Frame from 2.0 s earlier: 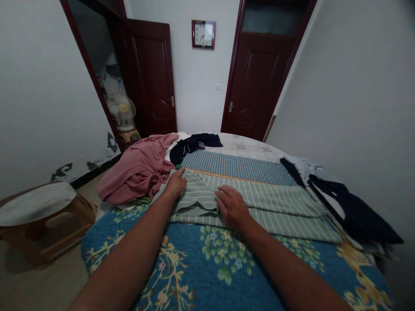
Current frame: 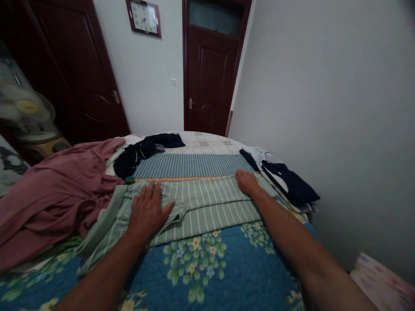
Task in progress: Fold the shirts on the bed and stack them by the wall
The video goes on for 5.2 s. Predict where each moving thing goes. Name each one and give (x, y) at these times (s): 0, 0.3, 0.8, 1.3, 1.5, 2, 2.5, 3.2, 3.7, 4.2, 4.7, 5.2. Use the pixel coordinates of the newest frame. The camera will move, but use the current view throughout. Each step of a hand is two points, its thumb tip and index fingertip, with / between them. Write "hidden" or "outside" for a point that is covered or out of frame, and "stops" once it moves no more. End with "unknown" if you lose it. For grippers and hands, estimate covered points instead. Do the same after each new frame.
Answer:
green striped polo shirt: (191, 206) (191, 207) (195, 209) (201, 210) stops
left hand: (171, 201)/(160, 183) (171, 201)/(155, 184) (159, 199)/(145, 186) (141, 195)/(145, 185) (135, 198)/(139, 185) (150, 195)/(154, 181) (165, 205)/(167, 192) (173, 214)/(169, 191) (172, 213)/(168, 191) (183, 219)/(187, 202) (190, 229)/(191, 207) (188, 231)/(190, 208)
right hand: (236, 176)/(237, 177) (240, 175)/(241, 177) (218, 187)/(213, 183) (188, 196)/(179, 191) (171, 198)/(166, 191) (166, 202)/(165, 190) (170, 215)/(170, 194) (175, 205)/(183, 187) (233, 185)/(239, 177) (249, 182)/(255, 176) (222, 198)/(221, 186) (200, 225)/(196, 205)

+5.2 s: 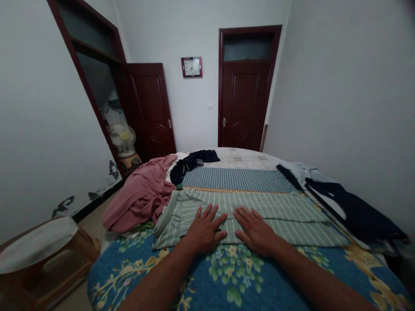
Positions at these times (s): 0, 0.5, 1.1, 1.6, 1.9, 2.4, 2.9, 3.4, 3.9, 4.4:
green striped polo shirt: (239, 216) (239, 216) (238, 214) (239, 213) (238, 214) (218, 215) (212, 215) stops
left hand: (226, 235)/(227, 215) (198, 223)/(189, 209) (223, 214)/(224, 207) (223, 215)/(223, 209) (223, 215)/(223, 209) (223, 216)/(224, 210) (223, 216)/(224, 210) (224, 216)/(224, 207) (234, 228)/(235, 208) (238, 243)/(247, 234)
right hand: (237, 233)/(232, 214) (291, 212)/(296, 206) (314, 209)/(322, 215) (314, 207)/(313, 210) (312, 205)/(306, 209) (251, 202)/(248, 194) (241, 209)/(241, 206) (248, 207)/(244, 198) (239, 208)/(234, 200) (246, 201)/(251, 193)

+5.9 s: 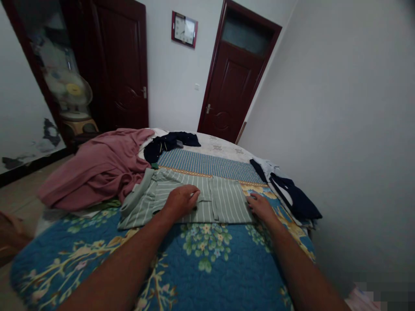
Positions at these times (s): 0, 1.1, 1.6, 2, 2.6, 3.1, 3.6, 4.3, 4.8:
green striped polo shirt: (191, 200) (174, 199) (175, 199) (173, 199) (172, 199) (173, 198) (170, 197) (170, 197) (174, 201)
left hand: (198, 193)/(200, 195) (181, 178)/(182, 181) (179, 191)/(179, 179) (179, 191)/(180, 184) (192, 200)/(188, 187) (191, 202)/(185, 188) (186, 197)/(186, 185) (193, 188)/(188, 177) (183, 209)/(184, 195)
right hand: (247, 197)/(246, 196) (197, 177)/(196, 182) (208, 187)/(208, 198) (204, 192)/(204, 188) (196, 189)/(200, 181) (197, 177)/(203, 174) (197, 210)/(202, 194) (197, 210)/(202, 193) (206, 203)/(209, 190)

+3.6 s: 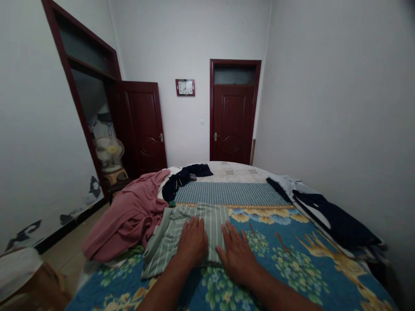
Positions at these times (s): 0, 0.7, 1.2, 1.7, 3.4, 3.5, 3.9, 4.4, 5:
green striped polo shirt: (189, 235) (189, 235) (194, 239) (198, 238) (244, 225) (250, 226) (247, 227) (243, 227) (242, 228)
left hand: (205, 233)/(204, 220) (210, 222)/(205, 210) (203, 248)/(203, 231) (161, 228)/(158, 223) (214, 227)/(214, 228) (220, 229)/(220, 231) (215, 229)/(215, 228) (224, 223)/(220, 219) (222, 222)/(221, 212)
right hand: (218, 247)/(221, 227) (218, 247)/(221, 227) (226, 238)/(228, 221) (223, 219)/(226, 227) (262, 207)/(262, 204) (268, 207)/(267, 204) (263, 203)/(263, 200) (255, 204)/(255, 198) (257, 206)/(258, 200)

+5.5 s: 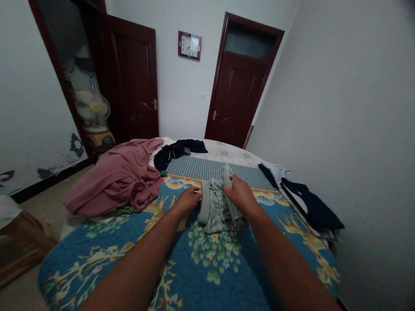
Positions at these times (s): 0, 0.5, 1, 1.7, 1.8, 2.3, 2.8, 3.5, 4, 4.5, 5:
green striped polo shirt: (221, 205) (217, 203) (217, 202) (213, 201) (215, 201) (216, 203) (214, 202) (217, 202) (213, 203) (217, 204) (219, 202)
left hand: (204, 194)/(203, 189) (206, 197)/(202, 189) (210, 205)/(206, 191) (201, 200)/(206, 190) (209, 200)/(216, 189) (213, 209)/(210, 194) (212, 208)/(208, 193) (217, 195)/(213, 184) (204, 185)/(202, 179) (199, 207)/(212, 197) (204, 209)/(212, 191)
right hand: (227, 186)/(228, 178) (225, 186)/(219, 182) (223, 195)/(217, 188) (216, 201)/(216, 191) (216, 201)/(215, 191) (214, 191)/(220, 183) (215, 183)/(221, 178) (220, 210)/(228, 195) (224, 209)/(228, 195) (231, 200)/(232, 190) (231, 196)/(229, 185)

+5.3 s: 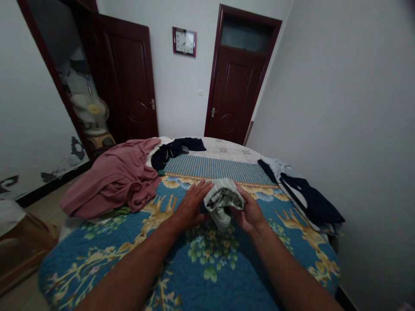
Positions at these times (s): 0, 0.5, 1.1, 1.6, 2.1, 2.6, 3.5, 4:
green striped polo shirt: (222, 201) (200, 218) (198, 221) (204, 219) (213, 205) (214, 204) stops
left hand: (212, 213)/(214, 187) (200, 192)/(200, 192) (198, 198)/(201, 187) (191, 201)/(193, 189) (185, 187)/(177, 198) (193, 195)/(190, 191) (191, 185)/(189, 191) unknown
right hand: (235, 189)/(232, 180) (222, 210)/(226, 215) (220, 200)/(219, 195) (232, 197)/(230, 202) (244, 194)/(240, 194) (237, 190)/(235, 193) (237, 186)/(235, 187) (237, 188)/(236, 187)

